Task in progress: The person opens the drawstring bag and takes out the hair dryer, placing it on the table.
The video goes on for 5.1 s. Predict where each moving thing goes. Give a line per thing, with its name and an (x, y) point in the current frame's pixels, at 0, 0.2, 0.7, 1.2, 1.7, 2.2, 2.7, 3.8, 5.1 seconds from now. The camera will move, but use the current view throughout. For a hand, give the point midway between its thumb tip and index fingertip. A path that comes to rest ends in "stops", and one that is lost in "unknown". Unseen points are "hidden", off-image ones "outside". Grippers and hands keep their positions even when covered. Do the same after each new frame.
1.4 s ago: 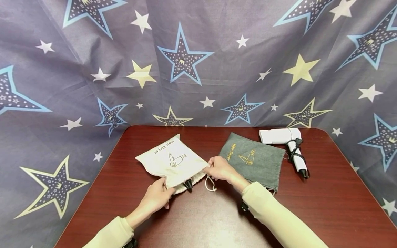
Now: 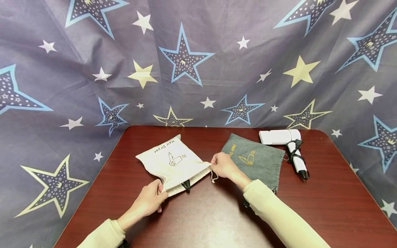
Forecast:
pink hair dryer with black cord: (186, 185) (186, 185) (193, 183) (199, 181) hidden hidden hidden hidden (202, 180)
left hand: (159, 193) (160, 194) (168, 196) (172, 186) (149, 146) (151, 151) stops
right hand: (207, 166) (206, 167) (205, 169) (198, 177) (197, 179) (195, 181) (196, 180) (197, 180) (199, 181)

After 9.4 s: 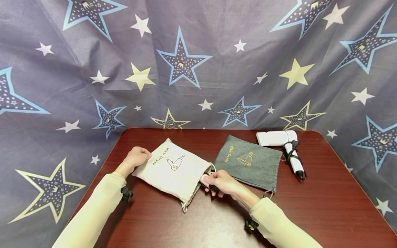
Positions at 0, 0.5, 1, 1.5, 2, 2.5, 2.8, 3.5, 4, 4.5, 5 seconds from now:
right hand: (199, 180) (200, 181) (201, 182) (203, 183) (204, 183) (204, 183) (204, 183) (205, 183) (206, 184) stops

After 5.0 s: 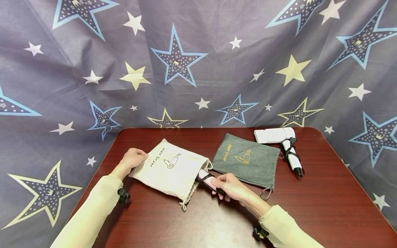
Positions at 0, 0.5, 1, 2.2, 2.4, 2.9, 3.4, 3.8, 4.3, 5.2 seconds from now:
right hand: (207, 184) (208, 185) (209, 185) (211, 186) (211, 186) (212, 186) (213, 186) stops

